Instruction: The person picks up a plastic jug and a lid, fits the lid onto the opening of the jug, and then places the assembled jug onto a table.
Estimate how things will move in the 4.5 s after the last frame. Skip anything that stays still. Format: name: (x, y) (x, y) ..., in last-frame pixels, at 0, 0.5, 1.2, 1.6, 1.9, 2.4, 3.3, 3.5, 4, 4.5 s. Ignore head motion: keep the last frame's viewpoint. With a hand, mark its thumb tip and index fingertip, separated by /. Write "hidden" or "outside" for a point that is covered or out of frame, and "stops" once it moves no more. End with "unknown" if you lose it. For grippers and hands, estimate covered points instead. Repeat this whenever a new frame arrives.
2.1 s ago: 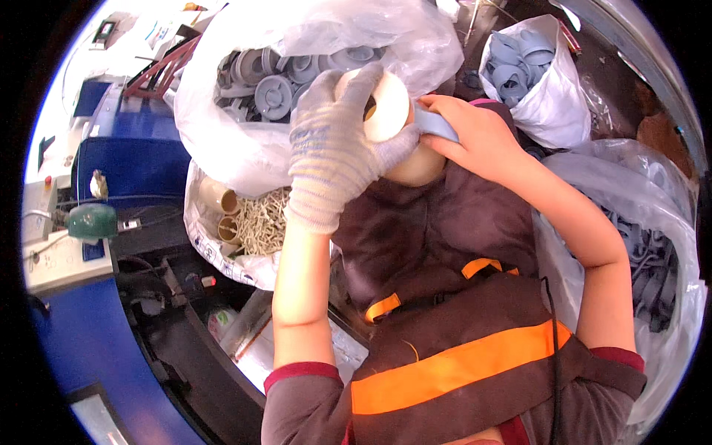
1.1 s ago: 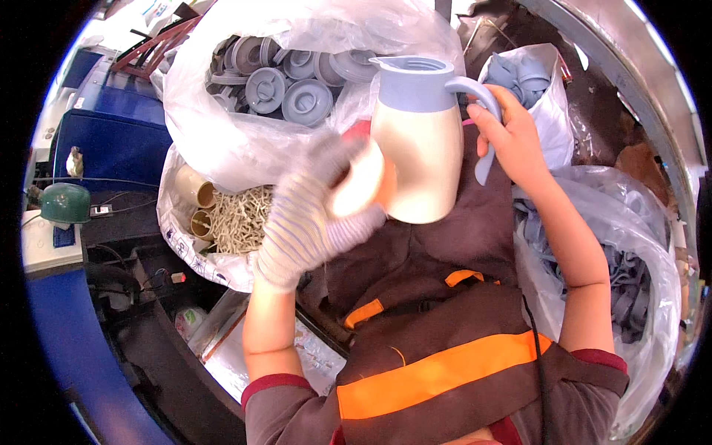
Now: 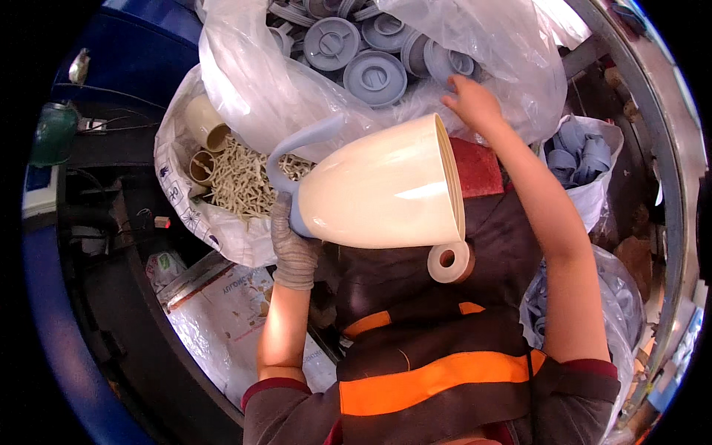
cream plastic jug with blue-grey handle: (376, 189) (358, 184) (377, 216) (405, 239) (430, 283) (429, 260) hidden hidden hidden hidden
round blue-grey lid: (449, 61) (458, 140) (453, 198) (473, 207) (492, 237) (515, 271) hidden hidden hidden hidden
cream plastic jug body: hidden hidden hidden hidden hidden hidden hidden (282, 297) (297, 316) (315, 293)
left hand: (280, 195)/(304, 181) (260, 205)/(285, 189) (288, 212)/(312, 198) (289, 227)/(305, 198) (294, 257)/(297, 203) (304, 266)/(307, 205) (242, 220)/(234, 213) (246, 273)/(234, 274) (274, 287)/(271, 290) (263, 286)/(266, 291)
right hand: (449, 95)/(453, 80) (497, 126)/(497, 125) (462, 223)/(467, 165) (468, 224)/(466, 194) (486, 220)/(469, 217) (518, 226)/(499, 232) (696, 190)/(696, 176) (644, 191)/(643, 174) (566, 165)/(557, 150) (391, 313)/(384, 226)

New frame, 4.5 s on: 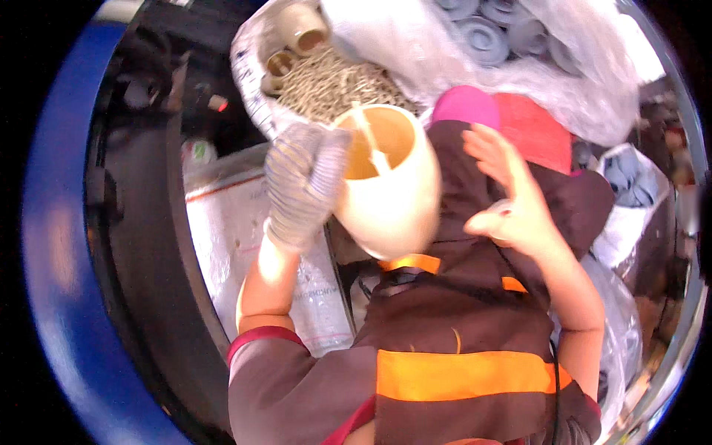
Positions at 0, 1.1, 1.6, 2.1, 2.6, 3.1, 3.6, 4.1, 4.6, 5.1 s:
roll of brown tape: (503, 226) (503, 226) (503, 226) (503, 226) (503, 226) (503, 226) (503, 226) (503, 226) (503, 226) (522, 224)
cream plastic jug body: (386, 184) (484, 237) (496, 242) (527, 249) (501, 249) (500, 245) (495, 253) (496, 266) (567, 158) (551, 150)
blue-grey jug top with spout and handle: hidden hidden hidden (612, 263) (564, 173) (545, 164) (534, 185) (539, 203) (653, 144) (582, 120)
left hand: (341, 146)/(339, 156) (491, 145)/(490, 181) (522, 157)/(526, 184) (587, 202)/(585, 189) (540, 183)/(552, 183) (510, 120)/(540, 150) (531, 176)/(543, 175) (542, 232)/(553, 191) (503, 187)/(504, 177) (527, 247)/(523, 200)
right hand: (469, 219)/(485, 130) (591, 228)/(584, 221) (541, 284)/(540, 289) (640, 241)/(630, 239) (569, 225)/(581, 195) (585, 185)/(568, 180) (563, 198)/(558, 186) (572, 217)/(562, 213) (666, 186)/(648, 196) (598, 156)/(600, 137)

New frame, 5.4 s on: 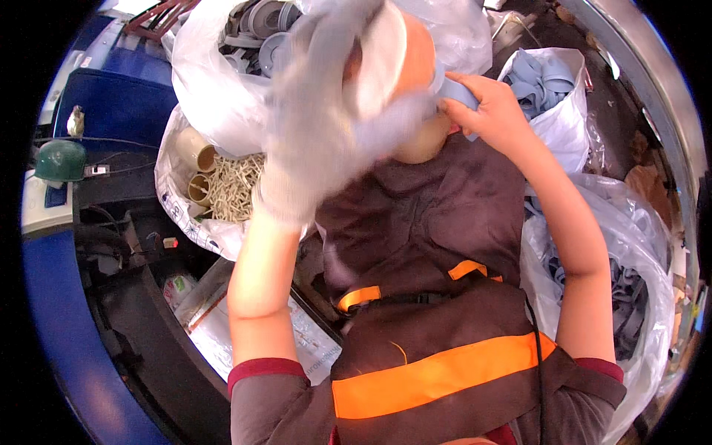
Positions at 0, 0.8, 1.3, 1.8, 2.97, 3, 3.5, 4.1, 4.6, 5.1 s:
roll of brown tape: (389, 58) outside (381, 36) (391, 230) (344, 135) (354, 158) (401, 226) stops
cream plastic jug body: (425, 140) (414, 133) (413, 130) (420, 112) (424, 151) (425, 151) (381, 186) (316, 169) (315, 142) (323, 156)
blue-grey jug top with spout and handle: (447, 89) (412, 82) (416, 80) (428, 44) (432, 58) (430, 55) (289, 147) (234, 182) (234, 184) (257, 190)
round blue-grey lid: hidden hidden hidden hidden hidden hidden hidden (342, 63) (383, 81) (392, 125)
left hand: (427, 110)/(387, 23) outside (408, 63)/(381, 9) (401, 249)/(398, 201) (367, 151)/(355, 90) (372, 171)/(364, 113) (321, 169)/(323, 160) (243, 191)/(261, 179) (270, 202)/(264, 186) (245, 188)/(270, 172)
right hand: (441, 103)/(442, 83) (464, 124)/(473, 99) (464, 109)/(469, 89) (462, 108)/(471, 93) (478, 100)/(475, 94) (476, 102)/(476, 94) (374, 117)/(374, 108) (366, 58)/(354, 51) (398, 103)/(391, 74) (405, 149)/(393, 97)

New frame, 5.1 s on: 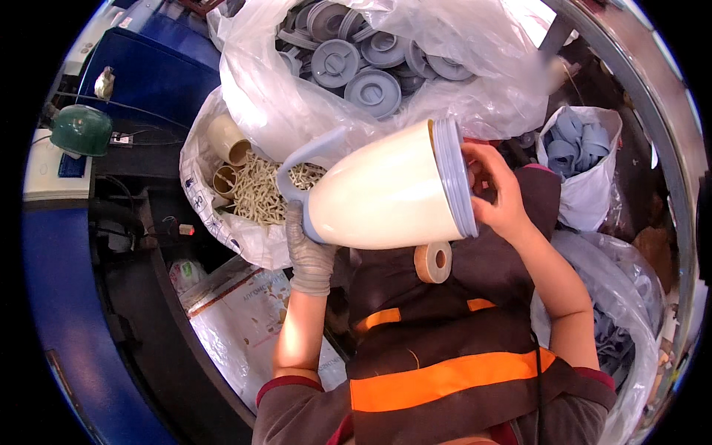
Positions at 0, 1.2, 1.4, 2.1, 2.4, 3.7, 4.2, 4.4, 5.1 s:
cream plastic jug body: (378, 189) (411, 213) (428, 225) hidden hidden hidden hidden hidden hidden
blue-grey jug top with spout and handle: (307, 211) (336, 213) (352, 205) hidden hidden hidden hidden hidden hidden
round blue-grey lid: (455, 178) (493, 229) (501, 244) (691, 170) hidden hidden hidden hidden hidden
left hand: (291, 203)/(316, 189) (318, 207)/(340, 188) (338, 198)/(360, 186) (433, 209)/(439, 206) (405, 202)/(412, 203) (405, 194)/(410, 202) (407, 196)/(411, 203) stops
right hand: (463, 205)/(460, 149) (514, 149)/(473, 134) (515, 168)/(496, 153) unknown

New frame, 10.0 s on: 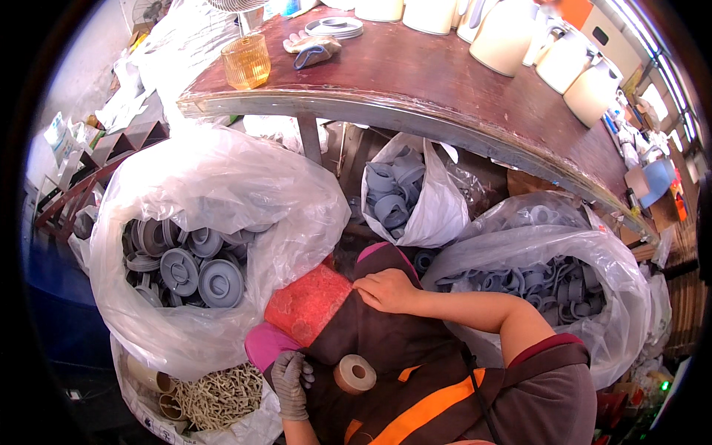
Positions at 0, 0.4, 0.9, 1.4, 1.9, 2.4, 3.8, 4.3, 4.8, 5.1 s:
cream plastic jug body: hidden hidden hidden outside outside outside outside (347, 420) (410, 377) (387, 388)
left hand: (298, 357)/(301, 358) (300, 357)/(304, 358) (295, 356)/(303, 364) outside outside outside (268, 391)/(294, 404) (289, 400)/(291, 391) (329, 375)/(344, 368) (327, 364)/(333, 346)
right hand: (361, 294)/(360, 287) (362, 294)/(361, 287) (364, 284)/(358, 278) (376, 257)/(370, 249) (369, 255)/(364, 247) (314, 331)/(305, 326) (348, 383)/(338, 378) (330, 398)/(325, 387) (464, 280)/(465, 285) (469, 260)/(465, 260)

